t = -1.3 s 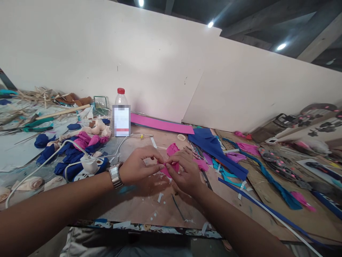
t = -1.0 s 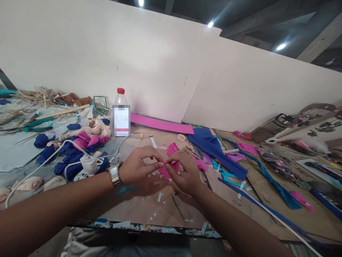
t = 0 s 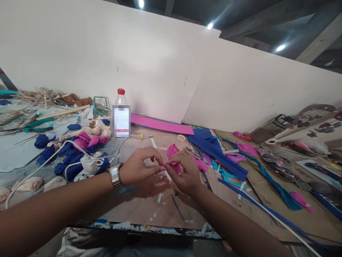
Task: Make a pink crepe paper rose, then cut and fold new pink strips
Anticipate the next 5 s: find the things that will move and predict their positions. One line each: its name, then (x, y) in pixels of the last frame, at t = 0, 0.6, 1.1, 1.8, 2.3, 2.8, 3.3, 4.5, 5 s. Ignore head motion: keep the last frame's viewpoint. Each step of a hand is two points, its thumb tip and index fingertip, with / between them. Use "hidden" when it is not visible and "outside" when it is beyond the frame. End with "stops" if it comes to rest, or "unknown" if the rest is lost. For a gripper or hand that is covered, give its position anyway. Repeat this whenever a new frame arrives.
left hand: (166, 167)/(163, 165) (165, 165)/(164, 164) (166, 165)/(165, 164) (164, 164)/(172, 163) (165, 163)/(167, 163) (166, 165)/(169, 165) (166, 165)/(170, 165) (165, 164)/(165, 164) (163, 163)/(165, 165)

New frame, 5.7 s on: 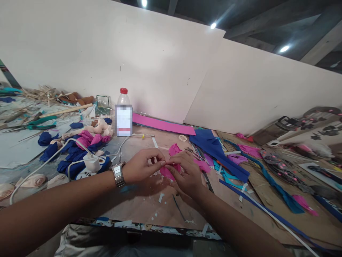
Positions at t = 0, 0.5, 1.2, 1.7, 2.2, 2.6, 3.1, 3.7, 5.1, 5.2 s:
left hand: (166, 162)/(165, 165) (166, 162)/(166, 166) (167, 163)/(166, 164) (168, 164)/(170, 161) (167, 163)/(164, 163) (167, 164)/(167, 163) (167, 163)/(167, 163) (162, 158)/(167, 158) (163, 164)/(164, 165) (163, 163)/(163, 165)

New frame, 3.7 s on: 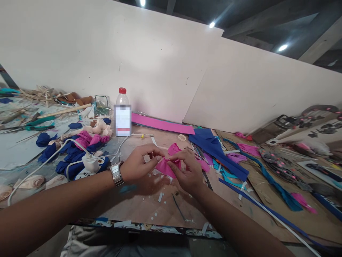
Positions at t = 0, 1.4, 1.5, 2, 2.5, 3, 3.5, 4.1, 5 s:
left hand: (161, 157)/(166, 158) (162, 164)/(163, 165) (162, 163)/(162, 165) (166, 161)/(163, 165) (166, 161)/(161, 169) (166, 162)/(162, 165) (164, 163)/(166, 163) stops
right hand: (169, 161)/(169, 161) (167, 165)/(168, 168) (167, 164)/(169, 168) (166, 164)/(168, 169) (166, 165)/(168, 169) (165, 165)/(166, 168) (165, 164)/(166, 167) (164, 162)/(166, 164) (166, 163)/(168, 163)

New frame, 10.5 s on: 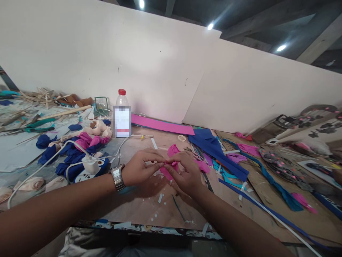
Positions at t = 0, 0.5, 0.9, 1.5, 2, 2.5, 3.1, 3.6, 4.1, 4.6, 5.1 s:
left hand: (165, 163)/(172, 164) (164, 165)/(174, 166) (166, 164)/(173, 164) (165, 167)/(167, 165) (165, 162)/(164, 165) (165, 162)/(165, 161) (165, 163)/(164, 165) (166, 160)/(166, 165) (166, 162)/(165, 164) (166, 163)/(167, 163) (164, 163)/(164, 165)
right hand: (165, 164)/(167, 162) (165, 163)/(167, 163) (167, 162)/(168, 164) (168, 161)/(165, 158) (170, 158)/(168, 158) (167, 163)/(163, 162) (164, 165)/(165, 161) stops

